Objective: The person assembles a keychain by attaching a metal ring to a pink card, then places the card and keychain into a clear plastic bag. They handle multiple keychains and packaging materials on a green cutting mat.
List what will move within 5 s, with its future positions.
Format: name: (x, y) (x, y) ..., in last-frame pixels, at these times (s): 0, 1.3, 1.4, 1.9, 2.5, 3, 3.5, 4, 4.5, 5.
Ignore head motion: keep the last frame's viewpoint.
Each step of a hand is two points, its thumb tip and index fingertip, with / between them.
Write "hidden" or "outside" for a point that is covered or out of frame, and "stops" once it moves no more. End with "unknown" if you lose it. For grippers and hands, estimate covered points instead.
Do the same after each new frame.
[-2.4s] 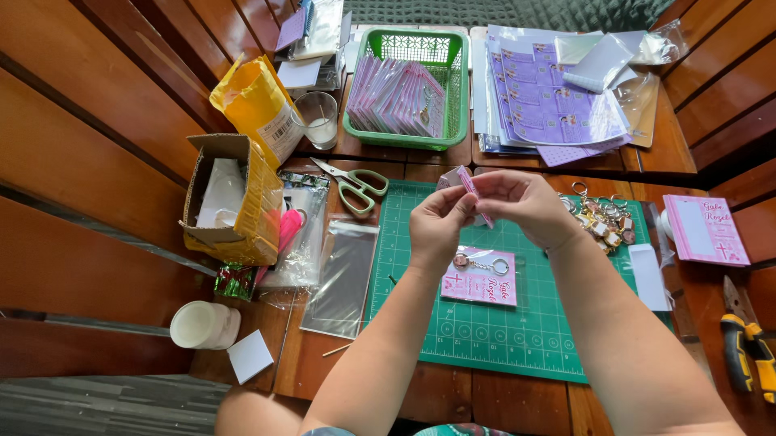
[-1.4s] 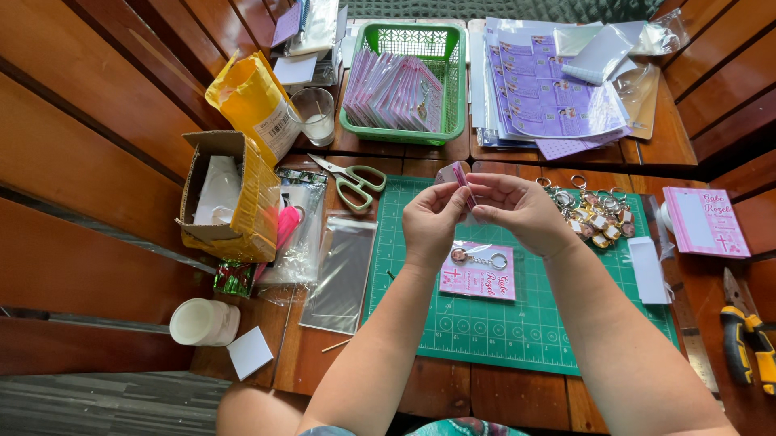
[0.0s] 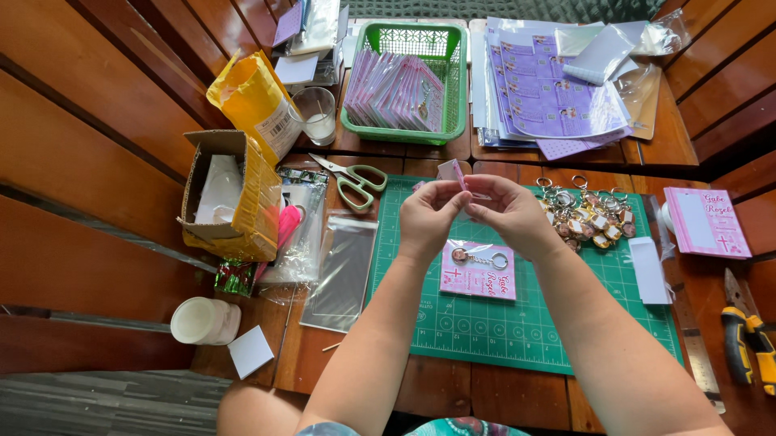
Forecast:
pink thank-you header label: (455, 184) (455, 189) (455, 189) (486, 189) (512, 240) (512, 258) (527, 264) (528, 271) (530, 273) (534, 272)
pink thank-you header label: (457, 178) (452, 180) (452, 180) (435, 189) (426, 203) stops
left hand: (471, 192)/(462, 183) (464, 190)/(460, 189) (464, 189)/(462, 189) (426, 191)/(418, 180) (423, 200)/(418, 198) (509, 244)/(506, 240) (518, 242)/(518, 235) stops
right hand: (463, 207)/(464, 177) (467, 203)/(462, 177) (469, 202)/(463, 177) (496, 194)/(495, 174) (527, 249)/(524, 227) (525, 249)/(533, 217) (525, 237)/(527, 228) (521, 238)/(522, 234) (518, 242)/(520, 236) (515, 241)/(520, 238)

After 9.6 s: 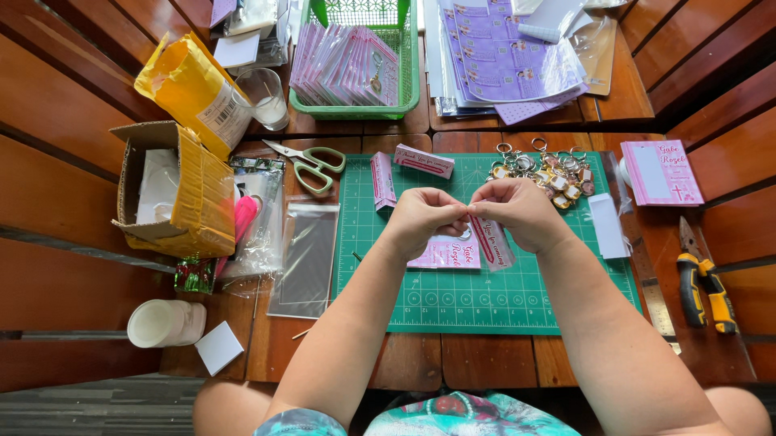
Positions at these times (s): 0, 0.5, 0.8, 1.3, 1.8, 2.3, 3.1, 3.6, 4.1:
pink thank-you header label: (492, 240) (493, 240) (493, 240) (492, 242) (481, 233) (474, 219) (478, 224) (467, 227) (495, 223)
left hand: (467, 209)/(465, 210) (468, 210)/(465, 210) (467, 210)/(464, 210) (466, 208)/(465, 207) (461, 199)/(462, 197) (462, 206)/(463, 207) (459, 204)/(463, 208) (487, 216)/(484, 218) (488, 220)/(478, 227)
right hand: (463, 214)/(468, 205) (463, 213)/(467, 204) (465, 214)/(468, 205) (469, 214)/(471, 202) (466, 199)/(465, 193) (488, 190)/(486, 193) (500, 195)/(500, 202) (483, 219)/(480, 208) (497, 213)/(518, 185)

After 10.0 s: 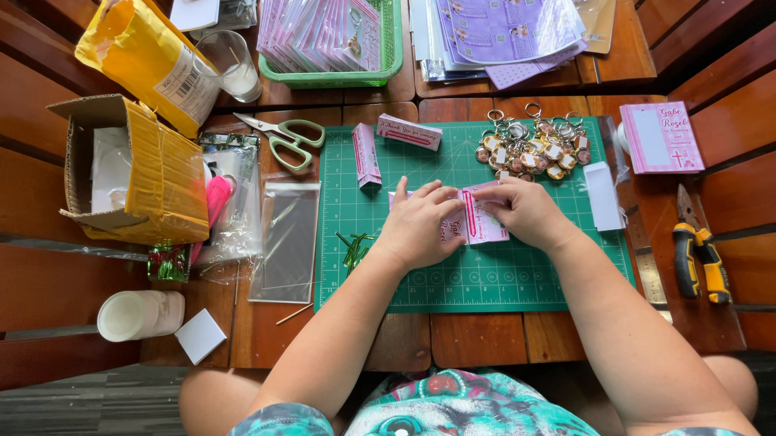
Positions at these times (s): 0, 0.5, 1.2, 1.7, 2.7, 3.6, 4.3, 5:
pink thank-you header label: (485, 214) (485, 214) (485, 214) (484, 213) (483, 213) (513, 188) (492, 210) (496, 211)
bagged pink card with keychain: (430, 218) (430, 218) (430, 218) (430, 218) (435, 220) (463, 224) (441, 221) (440, 220)
white backing paper strip: hidden hidden hidden hidden hidden hidden (498, 201) (580, 183)
left hand: (463, 242)/(465, 205) (464, 242)/(466, 211) (464, 242)/(467, 211) (466, 224)/(461, 195) (462, 183)/(451, 176) (447, 209)/(446, 204) (481, 213)/(477, 211) (486, 237)/(477, 204)
right hand: (483, 207)/(472, 196) (486, 207)/(475, 198) (475, 218)/(476, 200) (475, 233)/(477, 200) (491, 256)/(484, 206) (524, 185)/(521, 153) (503, 214)/(507, 204) (589, 196)/(615, 172)

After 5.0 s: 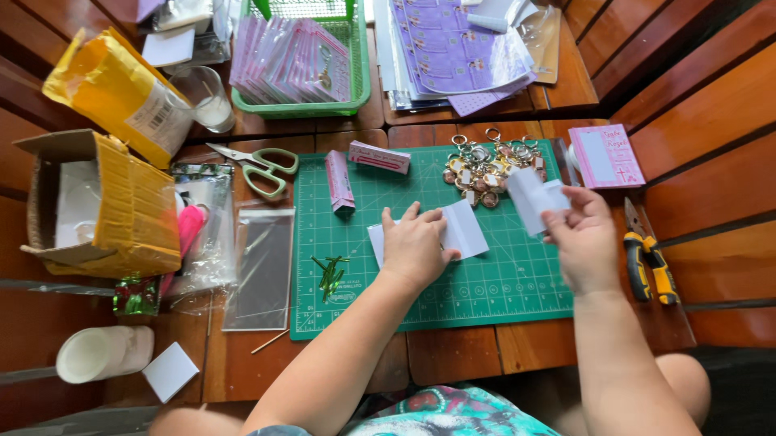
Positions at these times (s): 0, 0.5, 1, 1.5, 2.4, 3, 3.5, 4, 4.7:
white backing paper strip: (536, 200) (558, 213) stops
left hand: (456, 254)/(446, 223) (456, 254)/(447, 223) (457, 255)/(448, 223) (458, 263)/(445, 222) (456, 253)/(435, 226) (458, 218)/(437, 203) (465, 235)/(437, 202) (458, 205)/(439, 202) (451, 207)/(434, 201)
right hand: (546, 212)/(566, 189) (564, 222)/(578, 222) (493, 223)/(482, 213) (462, 233)/(457, 223) (456, 238)/(450, 231) (457, 257)/(450, 241) (459, 273)/(453, 255) (462, 277)/(453, 257) (453, 243)/(443, 231)

